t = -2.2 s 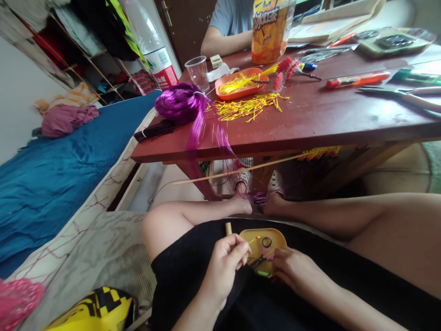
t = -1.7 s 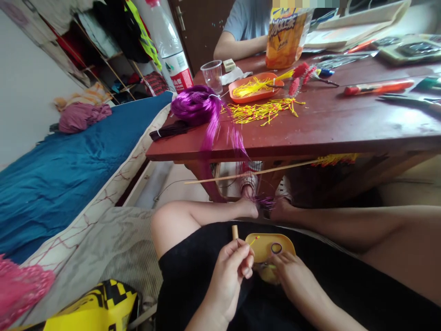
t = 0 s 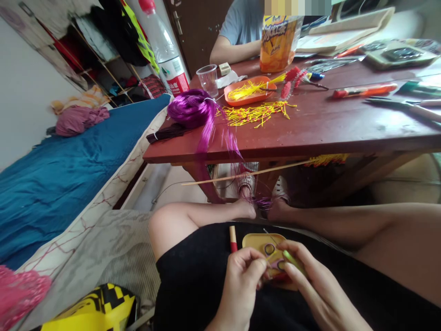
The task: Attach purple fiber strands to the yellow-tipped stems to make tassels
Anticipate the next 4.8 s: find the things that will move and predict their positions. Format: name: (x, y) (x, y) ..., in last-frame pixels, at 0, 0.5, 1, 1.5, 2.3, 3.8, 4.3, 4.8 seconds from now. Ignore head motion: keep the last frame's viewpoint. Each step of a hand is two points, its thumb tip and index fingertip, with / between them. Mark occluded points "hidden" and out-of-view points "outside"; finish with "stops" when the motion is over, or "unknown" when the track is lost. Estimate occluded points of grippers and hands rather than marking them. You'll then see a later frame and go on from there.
green-handled needle tool: (287, 255) (293, 275) (293, 276) (292, 275) (293, 276) hidden hidden outside
wooden spool of red thread: (233, 240) (233, 240) (233, 240) (233, 240) (233, 240) (274, 269) (278, 305) outside
yellow-tipped stem: (267, 260) (263, 251) (263, 251) (263, 252) (263, 251) hidden hidden hidden
left hand: (265, 261)/(267, 272) (263, 254)/(263, 267) (262, 255)/(264, 268) (261, 258)/(266, 269) (258, 258)/(264, 269) (321, 315)/(301, 277) (273, 276)/(290, 302) outside
right hand: (288, 263)/(279, 258) (301, 284)/(281, 269) stops

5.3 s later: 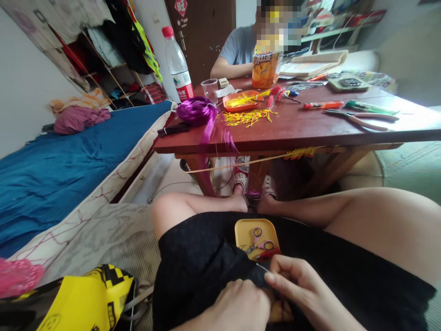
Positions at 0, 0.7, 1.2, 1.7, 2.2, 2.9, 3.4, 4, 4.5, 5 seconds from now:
green-handled needle tool: (271, 274) (289, 268) outside (279, 325) (277, 320) (273, 311) (433, 297) (413, 268) (313, 252) (291, 265)
wooden spool of red thread: (277, 311) (276, 309) outside outside outside outside (252, 325) (229, 233) (226, 230) (226, 230)
left hand: outside/(268, 312) outside/(284, 313) outside outside outside outside (270, 310)/(270, 283) (230, 208)/(227, 204) (277, 253)/(277, 248) (230, 244)/(233, 244)
right hand: (262, 270)/(281, 290) (285, 260)/(293, 283) outside outside (271, 329)/(283, 329) (270, 319)/(278, 318) (410, 258)/(393, 274) (391, 233)/(385, 256) (303, 236)/(302, 255) (251, 251)/(250, 245)

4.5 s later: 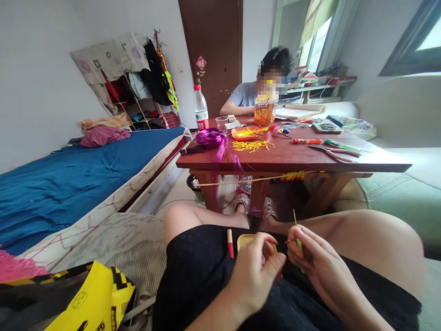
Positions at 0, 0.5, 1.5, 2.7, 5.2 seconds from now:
green-handled needle tool: (298, 240) (282, 257) (264, 275) stops
small pink-handled scissors: (257, 259) (255, 258) (302, 248) (266, 259) hidden
yellow-tipped stem: hidden (243, 237) (252, 260) (250, 250) (248, 258)
left hand: (274, 246)/(274, 245) (237, 237)/(239, 238) (242, 238)/(244, 248) (249, 236)/(248, 247) (247, 242)/(252, 244)
right hand: (291, 228)/(292, 247) (254, 263)/(253, 257) (292, 251)/(289, 246) (259, 273)/(262, 275) unknown

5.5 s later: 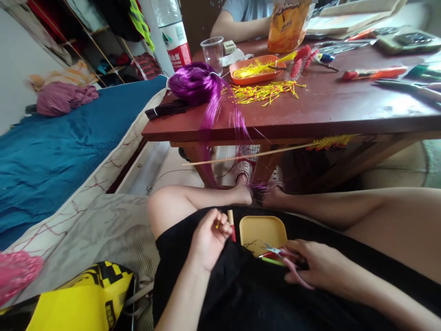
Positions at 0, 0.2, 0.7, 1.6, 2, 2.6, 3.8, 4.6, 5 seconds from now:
small pink-handled scissors: (286, 260) (271, 244) (262, 240) stops
red lighter: (274, 253) (274, 253) (273, 258) (272, 274) (275, 273) (273, 274) (275, 271) hidden hidden
yellow-tipped stem: (219, 225) (206, 233) (227, 254) (262, 302) (263, 300) (263, 301) (265, 303) (270, 271) (280, 283)
left hand: (219, 211)/(218, 221) (207, 211)/(207, 228) (230, 233)/(228, 250) (266, 281)/(263, 297) (266, 278)/(264, 297) (267, 280)/(265, 297) (267, 281)/(265, 299) (257, 289)/(260, 310) (265, 299)/(264, 312)
right hand: (287, 276)/(289, 266) (280, 249)/(279, 237) (262, 253)/(258, 243) (274, 263)/(274, 292) (273, 265)/(274, 288) (273, 269)/(269, 295) (277, 263)/(272, 284) (284, 260)/(276, 280) (286, 286)/(285, 288)

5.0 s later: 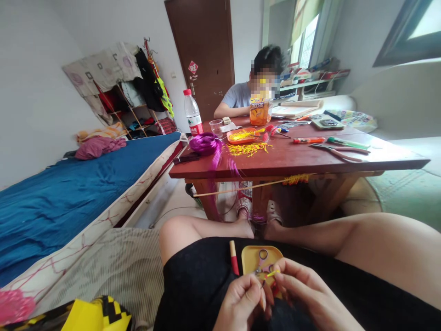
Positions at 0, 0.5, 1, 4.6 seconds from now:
left hand: (258, 283)/(261, 307) (271, 276)/(263, 294) (265, 281)/(263, 291) unknown
right hand: (271, 271)/(274, 281) (267, 279)/(273, 291) (265, 280)/(269, 289) (222, 179)/(219, 172)

